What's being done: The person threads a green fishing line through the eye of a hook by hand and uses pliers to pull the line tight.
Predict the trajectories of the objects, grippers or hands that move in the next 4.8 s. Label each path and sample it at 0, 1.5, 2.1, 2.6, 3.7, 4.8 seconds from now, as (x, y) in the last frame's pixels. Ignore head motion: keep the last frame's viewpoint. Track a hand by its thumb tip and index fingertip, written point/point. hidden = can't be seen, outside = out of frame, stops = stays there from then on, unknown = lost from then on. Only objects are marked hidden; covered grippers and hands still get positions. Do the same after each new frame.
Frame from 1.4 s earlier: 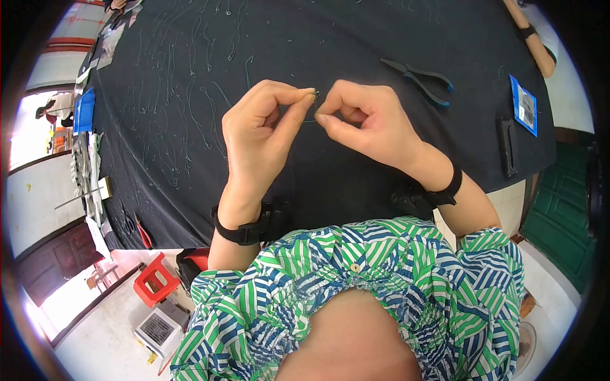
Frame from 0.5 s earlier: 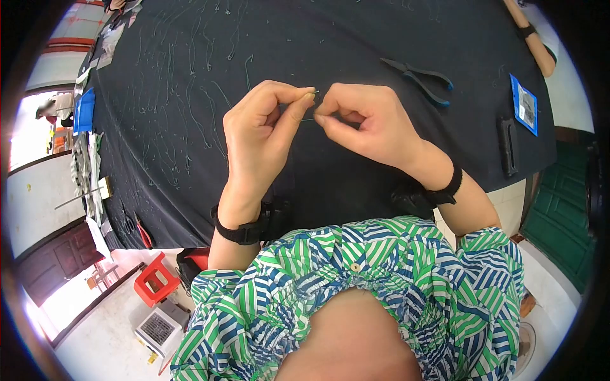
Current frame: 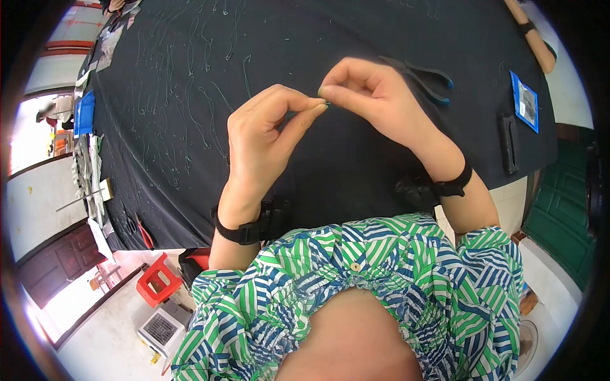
black pliers with blue-tipped handles: (417, 74) (412, 72) (332, 80) (324, 91) (440, 27) (427, 61)
green fishing line with hook: (325, 100) (285, 83) (276, 80) (279, 82) (324, 26) (335, 43)
left hand: (318, 110)/(311, 105) (279, 87)/(279, 90) (272, 89)/(272, 89) (273, 90)/(272, 90) (243, 79)/(243, 80) (231, 81)/(236, 83)
right hand: (327, 93)/(326, 95) (426, 94)/(436, 80) (365, 118)/(379, 100) (355, 126)/(367, 106) (443, 47)/(454, 46) (436, 80)/(448, 80)

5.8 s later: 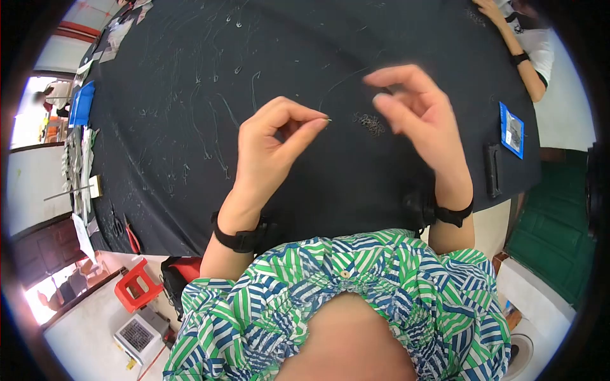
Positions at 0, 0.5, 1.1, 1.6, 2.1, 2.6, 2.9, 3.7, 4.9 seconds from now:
green fishing line with hook: (329, 93) (343, 88) (346, 89) (347, 90) (349, 91) (353, 91) (354, 90) (357, 100) (375, 116)
right hand: (377, 107)/(376, 86) (343, 135)/(346, 132) (347, 131)/(347, 130) (345, 130)/(345, 129) (346, 131)/(345, 128) (348, 131)/(346, 129) (346, 130)/(345, 132) (401, 94)/(402, 87) (407, 106)/(414, 97)

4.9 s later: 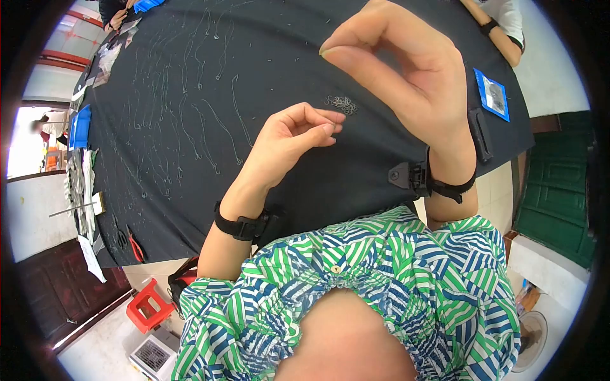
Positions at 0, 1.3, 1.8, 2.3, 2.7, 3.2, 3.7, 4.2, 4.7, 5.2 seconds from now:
green fishing line with hook: (329, 86) (300, 112) (299, 115) (300, 114) (300, 109) (300, 107) (300, 104) (299, 107) (289, 136) (273, 122)
left hand: (331, 126)/(331, 128) (294, 116)/(297, 119) (295, 115)/(296, 118) (295, 113)/(298, 112) (293, 112)/(296, 109) (299, 117)/(299, 112) (297, 113)/(297, 111) (298, 114)/(297, 114) (267, 157)/(264, 155) (255, 169)/(249, 169)
right hand: (337, 58)/(340, 48) (317, 125)/(310, 108) (317, 120)/(314, 111) (318, 119)/(319, 112) (317, 116)/(316, 106) (312, 110)/(314, 106) (313, 107)/(314, 104) (312, 111)/(315, 105) (337, 124)/(340, 119) (311, 68)/(323, 68)

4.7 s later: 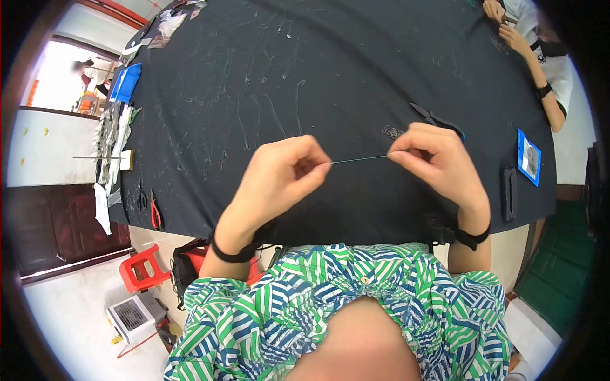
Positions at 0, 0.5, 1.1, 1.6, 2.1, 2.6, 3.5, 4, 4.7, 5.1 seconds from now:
green fishing line with hook: (359, 159) (345, 138) (341, 94) (326, 51) (325, 49) stops
left hand: (328, 170)/(324, 167) (309, 176)/(302, 175) (304, 126)/(296, 125) (310, 83)/(305, 83) (313, 79)/(307, 80) (313, 111)/(303, 115) (383, 224)/(385, 212) (383, 219)/(386, 207) (381, 126)/(378, 98) (381, 135)/(378, 132)
right hand: (399, 158)/(401, 153) (388, 98)/(397, 101) (367, 54)/(373, 60) (333, 13)/(333, 19) (335, 18)/(338, 19) (384, 23)/(385, 28) (472, 75)/(471, 69) (467, 76)/(469, 73) (398, 120)/(401, 115) (395, 128)/(399, 123)

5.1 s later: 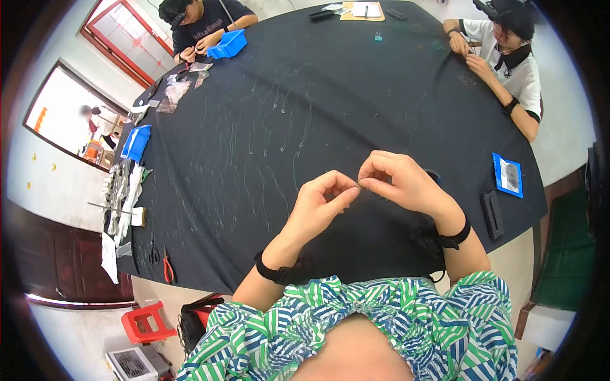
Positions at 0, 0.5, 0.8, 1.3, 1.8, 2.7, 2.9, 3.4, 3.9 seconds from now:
green fishing line: (359, 185) (355, 185) (354, 191) (352, 185) (354, 182) (279, 205) (297, 241) (345, 196) (352, 195)
left hand: (356, 192)/(355, 189) (350, 189)/(349, 189) (353, 197)/(349, 196) (345, 187)/(343, 187) (346, 188)/(347, 181) (195, 174)/(198, 170) (225, 180)/(228, 170) (342, 196)/(337, 177) (341, 193)/(346, 194)
right hand: (365, 184)/(369, 180) (359, 183)/(360, 180) (360, 190)/(361, 184) (360, 189)/(365, 188) (361, 185)/(361, 185) (375, 213)/(375, 212) (368, 225)/(362, 220) (355, 197)/(355, 196) (359, 195)/(363, 193)

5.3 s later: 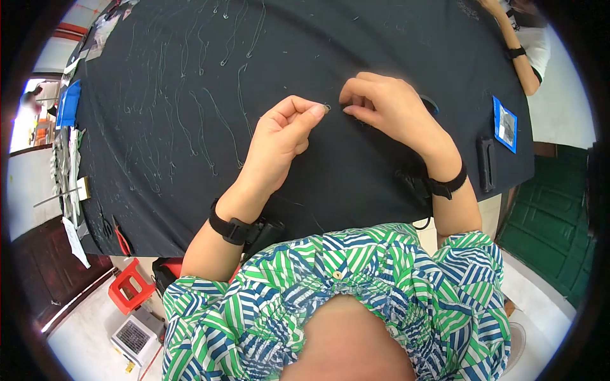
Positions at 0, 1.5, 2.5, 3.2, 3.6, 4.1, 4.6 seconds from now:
green fishing line: (326, 108) (324, 103) (331, 117) (333, 118) (335, 118) (335, 114) (334, 124)
small metal fishing hook: hidden (323, 103) (335, 119) (334, 119) (337, 119) (339, 110) (335, 125)
left hand: (317, 108)/(323, 112) (319, 108)/(317, 114) (321, 117)/(321, 118) (327, 118)/(326, 121) (322, 114)/(329, 121) (323, 113)/(328, 120) (330, 124)/(331, 131)
right hand: (352, 108)/(355, 102) (339, 93)/(340, 94) (349, 117)/(353, 112) (346, 121)/(350, 117) (349, 121)/(353, 116) (355, 113)/(353, 108) (348, 122)/(349, 119)

